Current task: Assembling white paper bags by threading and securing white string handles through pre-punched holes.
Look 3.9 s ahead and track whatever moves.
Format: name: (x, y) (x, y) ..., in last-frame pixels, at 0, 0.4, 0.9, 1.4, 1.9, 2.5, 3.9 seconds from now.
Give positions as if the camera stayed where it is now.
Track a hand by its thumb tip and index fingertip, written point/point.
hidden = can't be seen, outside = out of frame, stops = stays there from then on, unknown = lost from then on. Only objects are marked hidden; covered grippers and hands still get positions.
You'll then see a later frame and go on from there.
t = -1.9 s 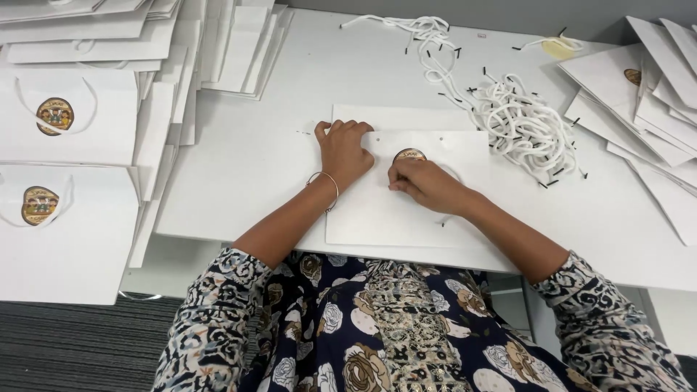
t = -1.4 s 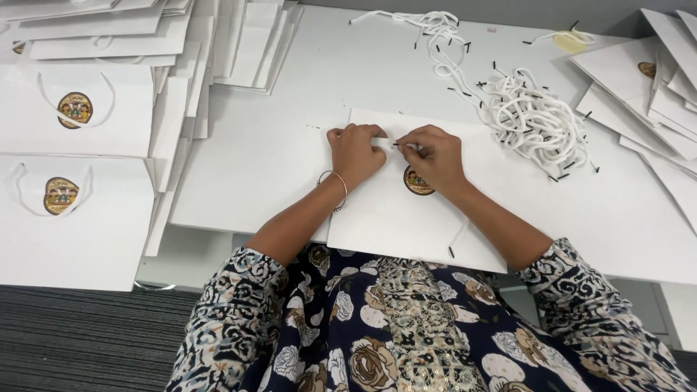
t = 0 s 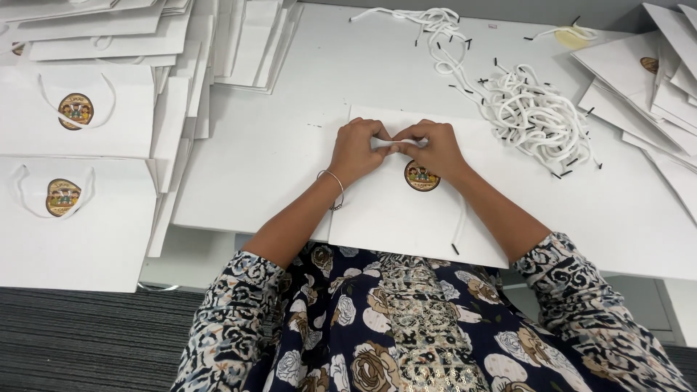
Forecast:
white string handle with black tips: (462, 201) (457, 189) (455, 201) (450, 193) (417, 155) (441, 186) (440, 192)
left hand: (393, 150)/(384, 143) (389, 151)/(386, 147) (384, 140)/(379, 136) (369, 131)/(383, 118) (410, 184)/(408, 145) (449, 212)/(409, 139) (452, 187)/(433, 131)
right hand: (396, 149)/(396, 140) (400, 138)/(400, 124) (393, 152)/(408, 141) (393, 149)/(399, 163) (435, 116)/(447, 132) (450, 112)/(456, 121) (447, 144)/(463, 136)

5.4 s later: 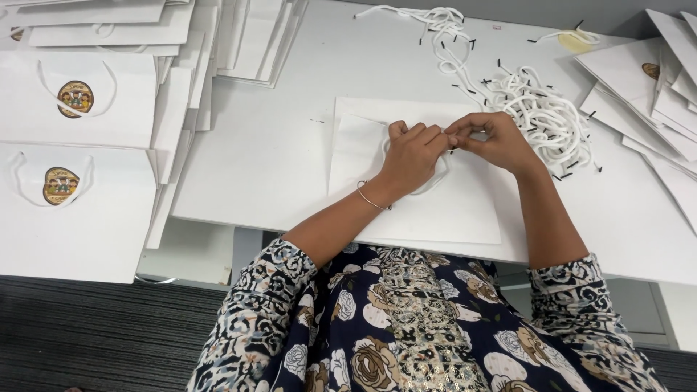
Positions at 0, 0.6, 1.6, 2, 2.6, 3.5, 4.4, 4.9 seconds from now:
white paper bag with round logo: (413, 174) (415, 175) (414, 174) (414, 174) (421, 157) stops
white string handle with black tips: (429, 187) (429, 190) (432, 175) (438, 176) stops
white string handle with black tips: hidden hidden hidden hidden hidden hidden (562, 111) (513, 105)
left hand: (447, 143)/(443, 147) (446, 147)/(443, 145) (433, 143)/(433, 138) (427, 149)/(437, 133) (397, 135)/(401, 119) (395, 128)/(395, 126) (395, 138)/(389, 122) (395, 138)/(388, 124)
right hand: (452, 141)/(449, 133) (459, 126)/(463, 118) (457, 138)/(472, 131) (450, 151)/(451, 128) (465, 134)/(460, 118) (448, 178)/(428, 141) (567, 109)/(580, 104) (531, 73)/(512, 89)

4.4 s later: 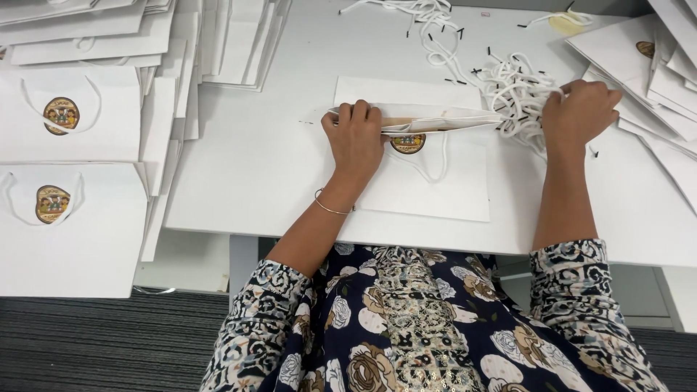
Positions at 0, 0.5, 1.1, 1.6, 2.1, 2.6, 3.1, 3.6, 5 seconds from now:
white string handle with black tips: (551, 98) (497, 96) (399, 179) (407, 168) (440, 113) (453, 133) (455, 151) (453, 148) (424, 116)
right hand: (556, 96)/(569, 91) (514, 62)/(496, 80) (415, 198)/(408, 188) (367, 223)/(375, 215) (480, 71)/(484, 48) (391, 85)/(390, 79) (384, 102)/(378, 101) (388, 116)/(376, 109) (393, 70)/(397, 89)

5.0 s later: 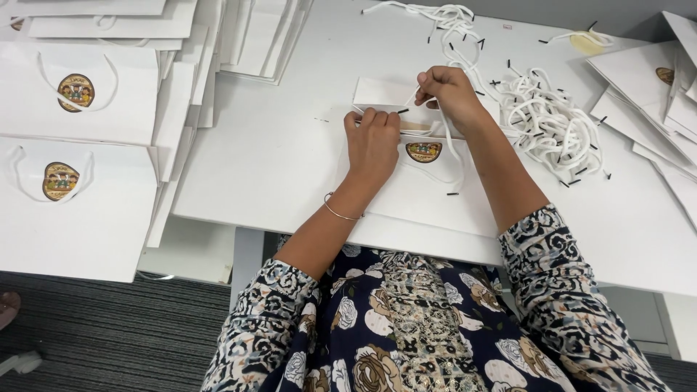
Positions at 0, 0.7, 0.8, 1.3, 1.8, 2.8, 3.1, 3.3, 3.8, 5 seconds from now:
white string handle with black tips: (444, 122) (442, 41) (442, 44) (460, 107) (440, 101) (437, 107) (447, 110) (448, 110) (447, 112) hidden
left hand: (392, 136)/(393, 128) (434, 139)/(434, 135) (434, 138)/(432, 139) (430, 145)/(431, 144) stops
right hand: (417, 73)/(420, 92) (459, 37)/(440, 34) (465, 37)/(447, 29) (476, 118)/(471, 108) (462, 114)/(465, 94) (469, 115)/(465, 109) (477, 118)/(465, 113) (477, 118)/(466, 114) (468, 121)/(461, 114) (461, 111)/(454, 107)

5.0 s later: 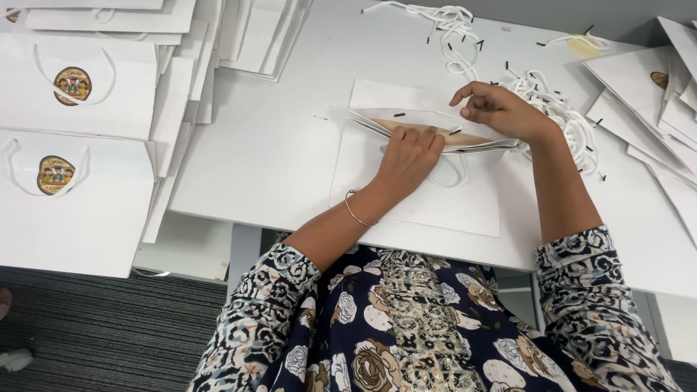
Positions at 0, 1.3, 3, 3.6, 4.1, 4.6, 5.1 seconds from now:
white paper bag with round logo: (421, 161) (423, 93) hidden hidden hidden hidden hidden
white paper bag with round logo: hidden hidden hidden outside outside (695, 82) (684, 102)
left hand: (427, 147)/(431, 142) (400, 106)/(363, 68) (387, 23)/outside (469, 218)/(480, 193) stops
right hand: (461, 113)/(454, 109) (484, 105)/(480, 91) (468, 107)/(464, 104) (640, 107)/(668, 90) outside outside outside

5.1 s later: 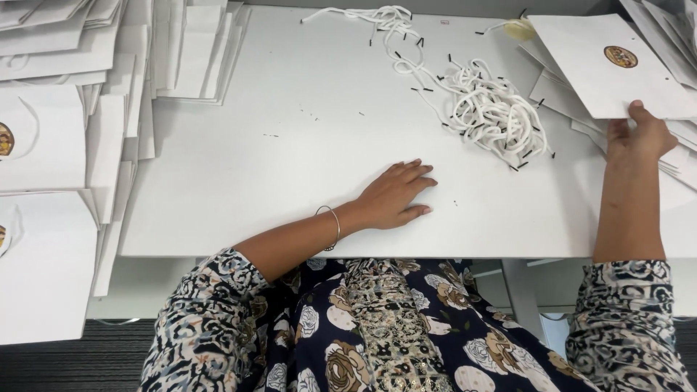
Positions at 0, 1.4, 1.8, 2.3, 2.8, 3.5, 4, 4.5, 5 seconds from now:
white paper bag with round logo: (610, 68) (353, 176) (368, 176) stops
white string handle with black tips: hidden (468, 115) (466, 77) (410, 144) (413, 142) (409, 156) stops
left hand: (429, 209)/(433, 183) (334, 197)/(316, 126) (349, 184)/(331, 122) (354, 178)/(335, 122) (355, 176)/(330, 123) (328, 139)/(332, 127) (334, 137)/(333, 132) (339, 143)/(336, 136) (336, 144)/(336, 135)
right hand: (639, 106)/(653, 110) (465, 128)/(467, 115) (465, 74)/(473, 75) (405, 158)/(416, 157) (350, 137)/(346, 134) (346, 135)/(348, 133) (344, 139)/(345, 135) (341, 139)/(341, 127) (342, 139)/(343, 130)

